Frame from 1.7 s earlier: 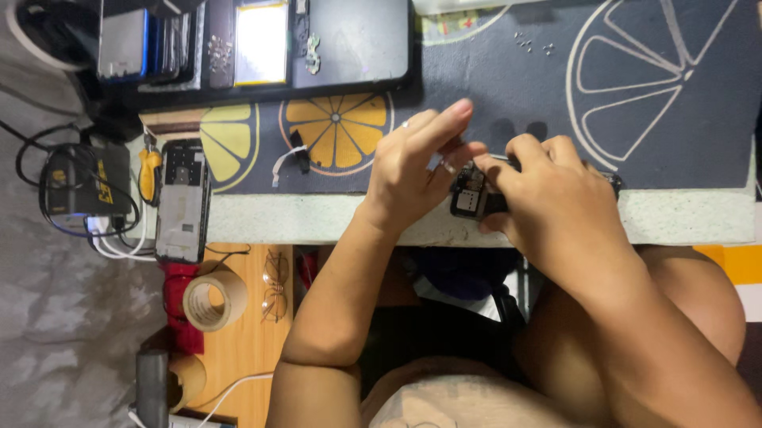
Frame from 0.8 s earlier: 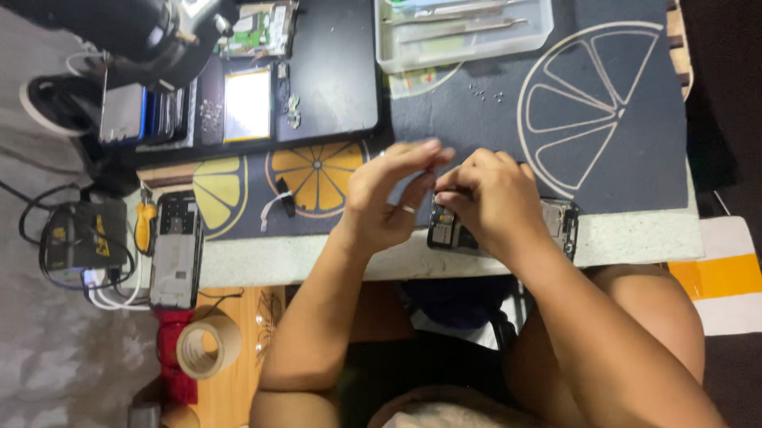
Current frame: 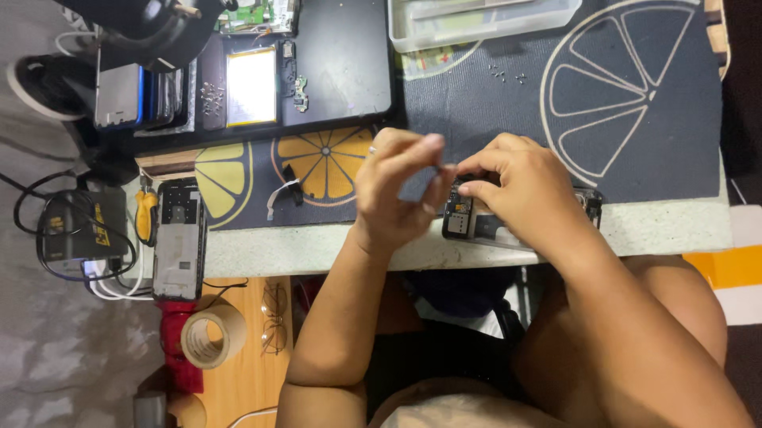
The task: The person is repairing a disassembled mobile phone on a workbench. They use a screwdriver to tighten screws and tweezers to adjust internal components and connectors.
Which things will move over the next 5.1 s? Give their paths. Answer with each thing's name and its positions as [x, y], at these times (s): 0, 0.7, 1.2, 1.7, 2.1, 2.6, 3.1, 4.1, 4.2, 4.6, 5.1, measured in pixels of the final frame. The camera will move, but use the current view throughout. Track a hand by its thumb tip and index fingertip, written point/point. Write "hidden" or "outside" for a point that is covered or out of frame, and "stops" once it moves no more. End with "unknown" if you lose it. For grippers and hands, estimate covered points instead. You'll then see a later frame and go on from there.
open phone chassis with orange flex cable: [522, 213] [520, 215] [520, 216] [512, 215] [512, 215] [512, 215] [505, 212] [499, 248] stops
red-capped precision screwdriver: [437, 165] [438, 166] [422, 161] [409, 158] [415, 156] [409, 151] [394, 142] [405, 44] [384, 29] [351, 39] [350, 66]
left hand: [448, 163]/[436, 139] [453, 161]/[434, 136] [441, 158]/[402, 134] [425, 158]/[379, 139] [433, 154]/[389, 137] [426, 147]/[379, 130] [404, 136]/[364, 118] [379, 63]/[391, 48] [362, 45]/[373, 17] [351, 54]/[345, 23] [444, 5]/[447, 3]
right hand: [463, 191]/[462, 172] [460, 189]/[458, 170] [459, 190]/[456, 171] [464, 173]/[466, 164] [533, 76]/[540, 66] [562, 64]/[561, 54] [484, 248]/[476, 174] [476, 205]/[467, 178] stops

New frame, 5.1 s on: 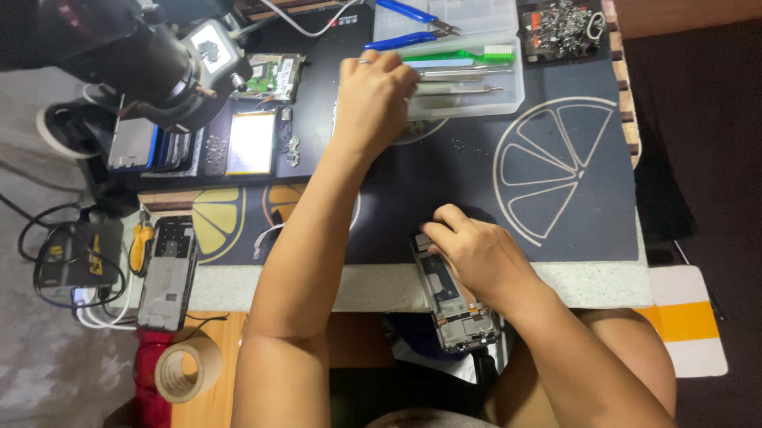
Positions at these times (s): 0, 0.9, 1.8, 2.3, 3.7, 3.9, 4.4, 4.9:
curved metal tweezers: [438, 77] [391, 201] [401, 258] [398, 244] [399, 253] stops
left hand: [411, 86]/[413, 85] [379, 227]/[379, 210] [388, 273]/[391, 265] [380, 264]/[386, 251] [377, 275]/[391, 260] stops
right hand: [433, 246]/[428, 227] [457, 232]/[450, 204] [456, 269]/[469, 221] [480, 333]/[450, 285] [468, 349]/[451, 290] stops

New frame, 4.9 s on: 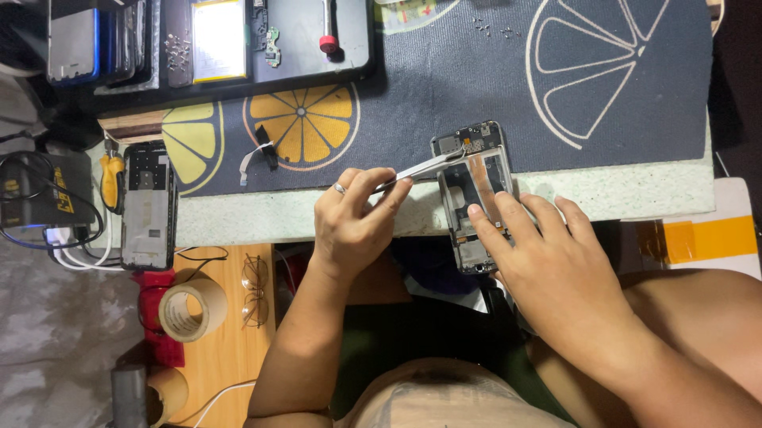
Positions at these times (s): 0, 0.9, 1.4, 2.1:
right hand: [498, 270]/[479, 206] [505, 261]/[480, 207] [485, 220]/[486, 186] [470, 156]/[467, 143]

